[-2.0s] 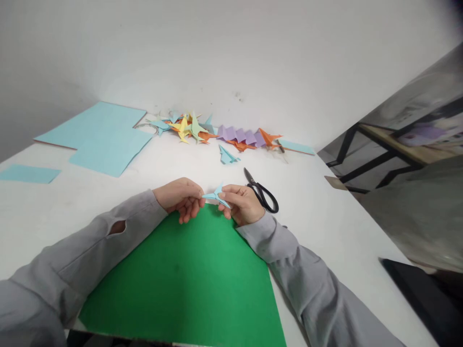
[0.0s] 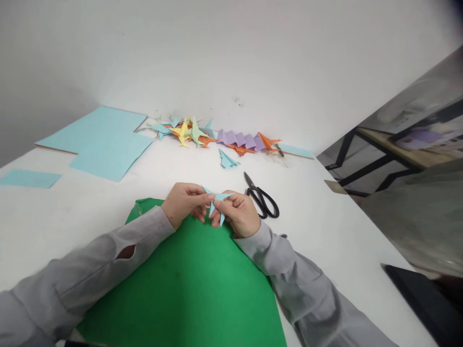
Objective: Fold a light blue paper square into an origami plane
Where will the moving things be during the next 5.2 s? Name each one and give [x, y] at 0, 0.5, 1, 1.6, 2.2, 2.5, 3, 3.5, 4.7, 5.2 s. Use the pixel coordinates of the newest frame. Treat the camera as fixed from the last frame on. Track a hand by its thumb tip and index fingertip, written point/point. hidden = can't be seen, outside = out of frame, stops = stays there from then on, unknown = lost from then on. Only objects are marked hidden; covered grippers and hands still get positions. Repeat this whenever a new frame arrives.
left hand: [219, 197]/[210, 203] [219, 197]/[210, 204] [219, 194]/[210, 204] [216, 190]/[210, 204] [214, 186]/[210, 201] [207, 176]/[208, 194] [206, 178]/[206, 195] [212, 181]/[208, 202] [213, 189]/[204, 198] [220, 196]/[208, 205]
right hand: [212, 202]/[213, 210] [211, 202]/[212, 210] [211, 202]/[214, 209] [211, 202]/[216, 211] [213, 202]/[215, 211] [212, 201]/[213, 213] [213, 201]/[214, 213] [212, 202]/[214, 209] [222, 187]/[212, 202] [215, 197]/[215, 204]

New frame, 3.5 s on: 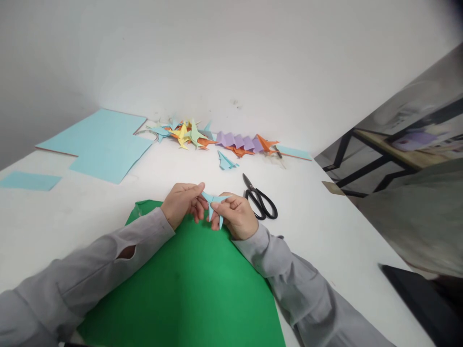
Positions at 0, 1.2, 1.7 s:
left hand: [210, 183]/[207, 204] [212, 191]/[203, 200] [218, 198]/[207, 206]
right hand: [211, 204]/[213, 210] [221, 188]/[211, 203] [214, 198]/[213, 206]

